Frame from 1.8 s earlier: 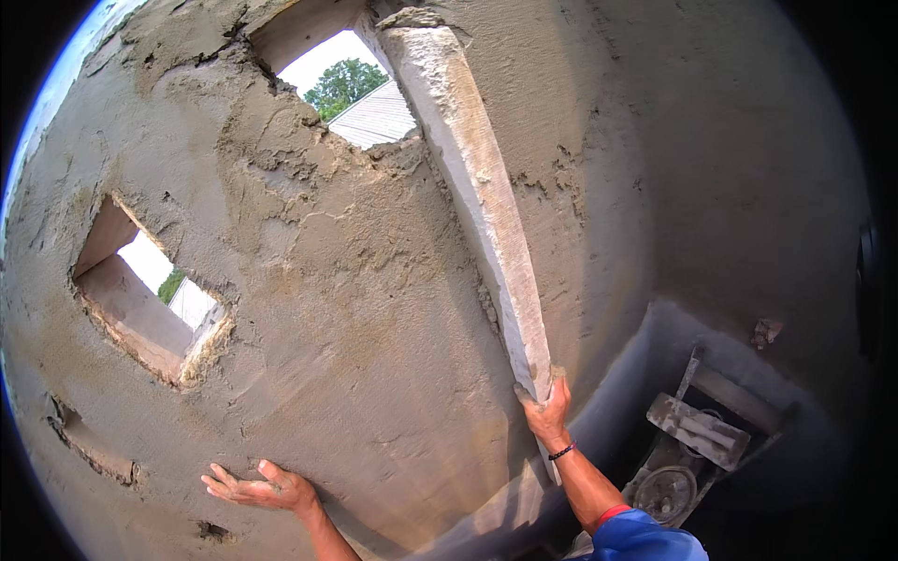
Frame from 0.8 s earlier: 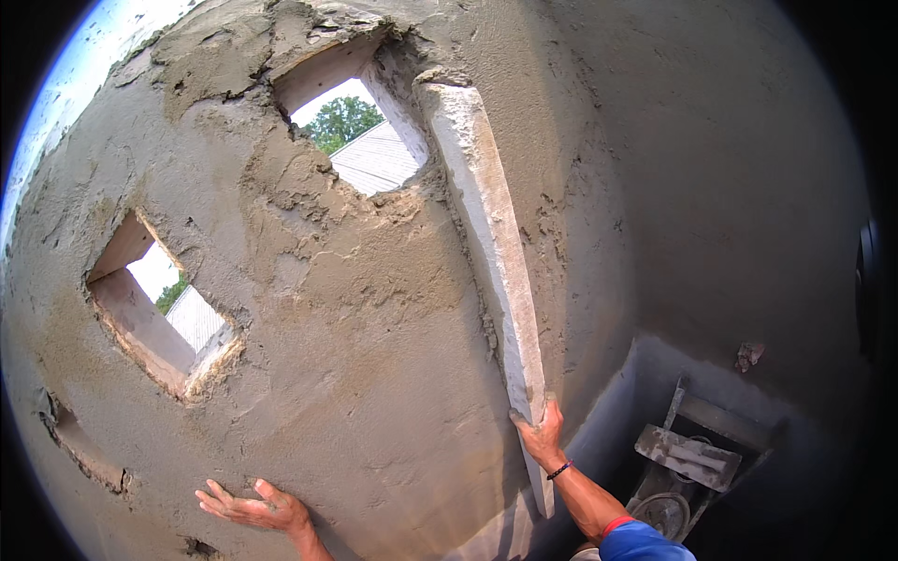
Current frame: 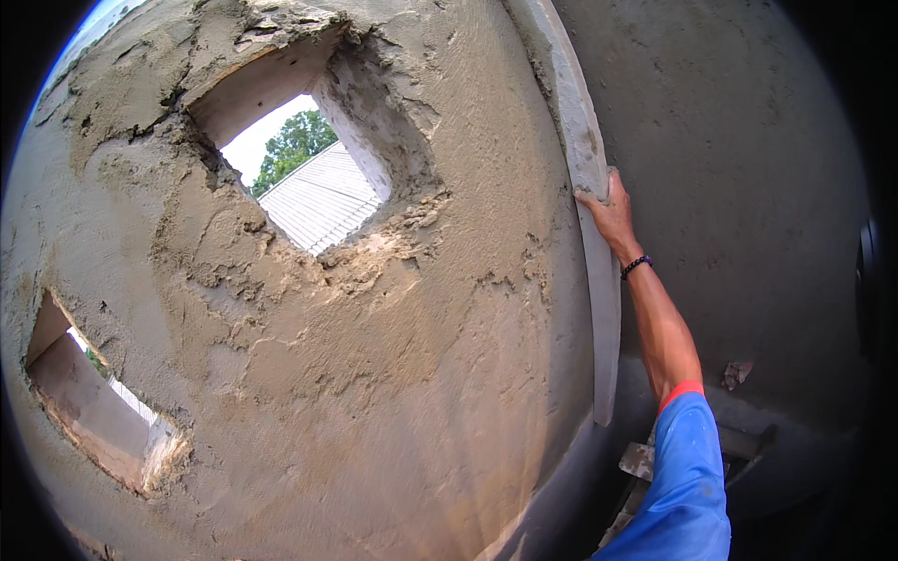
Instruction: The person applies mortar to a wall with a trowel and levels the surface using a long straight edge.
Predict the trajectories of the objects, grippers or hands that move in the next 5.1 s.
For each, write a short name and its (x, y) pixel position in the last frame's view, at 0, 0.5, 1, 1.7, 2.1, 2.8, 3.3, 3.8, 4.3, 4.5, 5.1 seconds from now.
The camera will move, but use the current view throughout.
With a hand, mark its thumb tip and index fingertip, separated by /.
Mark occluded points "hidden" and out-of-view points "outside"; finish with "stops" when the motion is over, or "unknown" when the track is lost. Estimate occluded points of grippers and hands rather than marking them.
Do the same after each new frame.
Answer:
long straight edge board: (586, 175) (610, 248) (518, 300) (422, 399) (611, 378) (624, 482) (441, 501) (374, 548) outside outside outside
left hand: outside (233, 558)/outside (231, 555)/(188, 557) (234, 554)/(187, 553) (234, 551)/(193, 556) (233, 541)/(218, 542) (246, 553)/(198, 554) outside/(206, 559) outside outside outside
right hand: (578, 196)/(595, 177) (603, 312)/(615, 287) (535, 427)/(552, 408) (478, 526)/(494, 509) (547, 517)/(563, 488) (586, 528)/(593, 510) outside outside outside outside outside

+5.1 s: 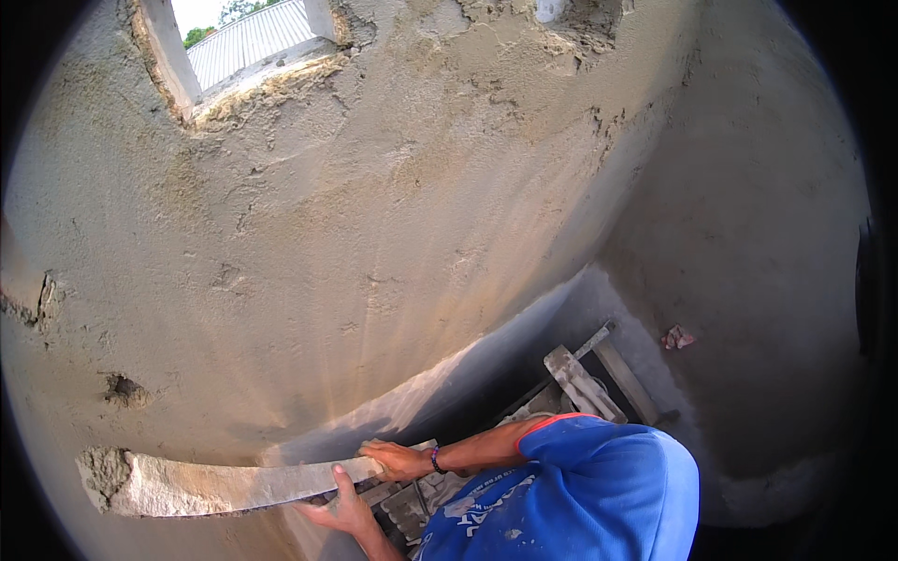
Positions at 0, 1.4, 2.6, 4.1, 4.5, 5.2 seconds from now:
long straight edge board: (260, 487) (346, 438) (333, 461) (341, 474) stops
left hand: (336, 468)/(288, 472) (355, 466)/(335, 471) (338, 472)/(323, 477) (395, 490)/(394, 493) (406, 432)/(397, 423) (447, 293)/(447, 247)
right hand: (379, 476)/(362, 453) (322, 476)/(314, 462) (399, 447)/(387, 430) (492, 415)/(501, 414) (512, 412)/(519, 413) (548, 462)/(546, 468)

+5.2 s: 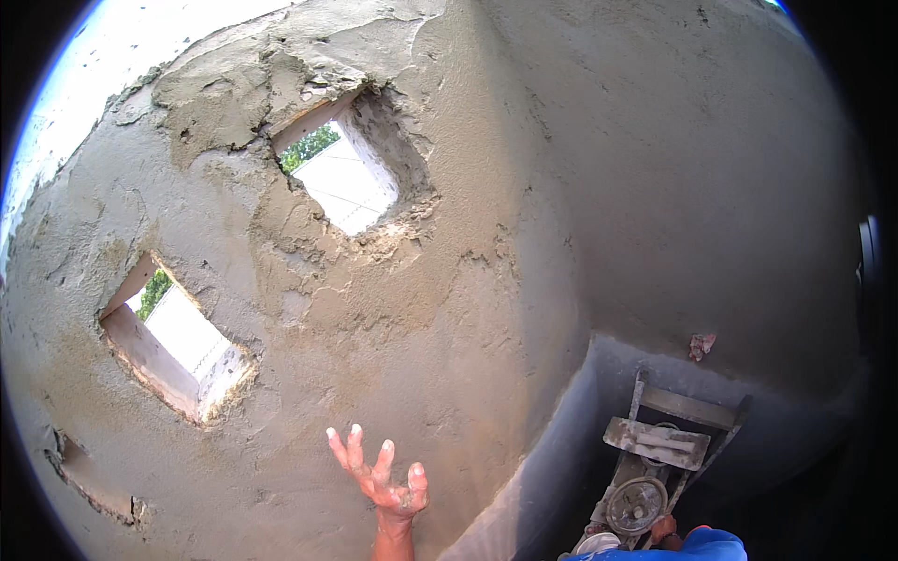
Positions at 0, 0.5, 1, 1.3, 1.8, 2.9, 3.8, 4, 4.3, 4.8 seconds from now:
left hand: (415, 469)/(389, 445) (400, 420)/(363, 402) (399, 422)/(371, 402) (392, 423)/(366, 405) (402, 419)/(380, 401) (399, 413)/(377, 395) (512, 549)/(514, 538) outside outside (483, 552)/(482, 545)
right hand: (648, 524)/(649, 530) (644, 489)/(643, 492) (645, 497)/(646, 490) (496, 238)/(493, 199) (354, 59)/(360, 38) (462, 108)/(457, 79) (660, 534)/(661, 536) (648, 527)/(651, 526) (633, 529)/(640, 521) (646, 524)/(647, 519)

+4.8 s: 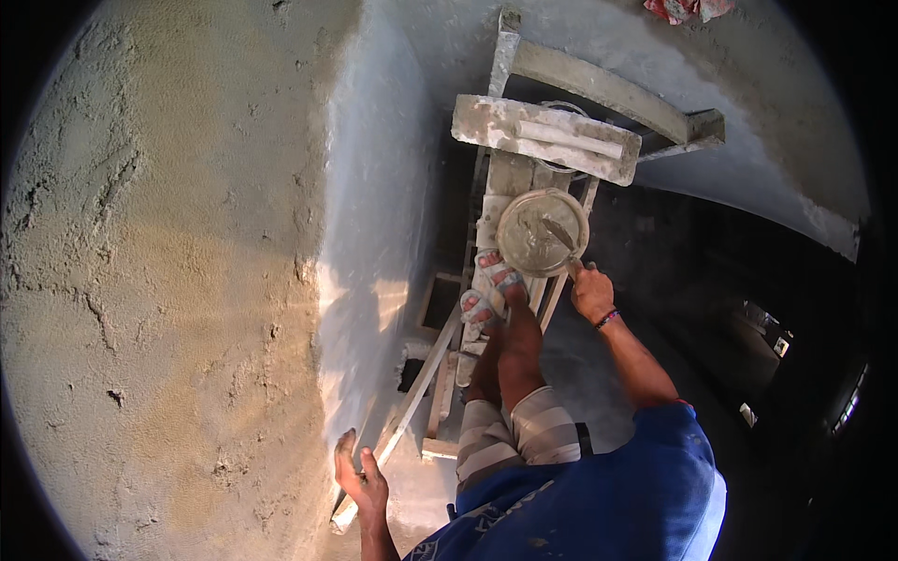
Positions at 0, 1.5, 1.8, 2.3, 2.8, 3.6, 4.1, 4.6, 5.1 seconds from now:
trowel with wooden handle: (567, 245) (573, 274) (571, 285) (549, 270) (552, 278) hidden hidden hidden hidden
left hand: (363, 451)/(354, 436) (242, 471)/(199, 493) (243, 473)/(199, 497) (245, 469)/(201, 492) (251, 458)/(219, 465) (287, 496)/(254, 501) outside outside outside
right hand: (575, 279)/(574, 267) (574, 299)/(583, 293) (571, 303)/(577, 301) (541, 283)/(548, 278) (538, 299)/(540, 294) unknown

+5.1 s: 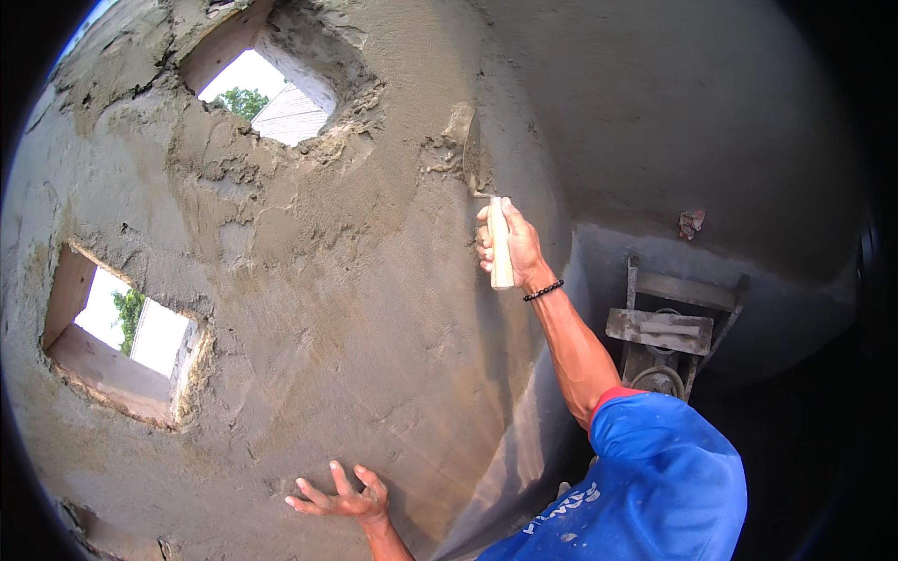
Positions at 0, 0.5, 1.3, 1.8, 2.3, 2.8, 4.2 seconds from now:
trowel with wooden handle: (484, 194) (457, 277) (538, 187) (471, 220) (469, 242) (480, 188) (490, 215)
right hand: (507, 200)/(480, 220) (477, 288)/(476, 306) (543, 188)/(536, 208) (490, 231)/(497, 242) (486, 249)/(481, 275) (497, 201)/(488, 230) (499, 229)/(501, 243)

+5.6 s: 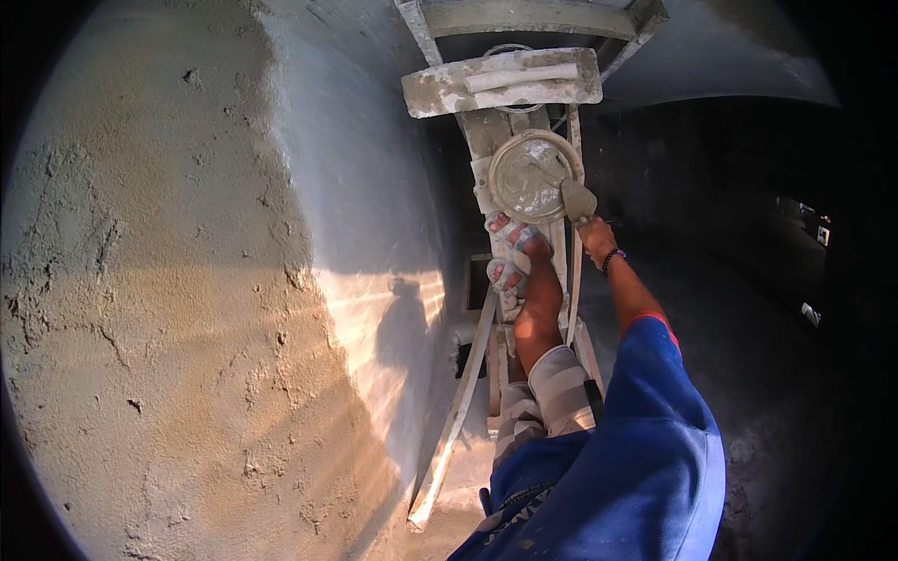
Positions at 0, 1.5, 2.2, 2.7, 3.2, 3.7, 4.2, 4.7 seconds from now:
trowel with wooden handle: (581, 212) (434, 22) hidden hidden hidden hidden hidden hidden
right hand: (583, 224)/(587, 226) (450, 85)/(428, 60) unknown

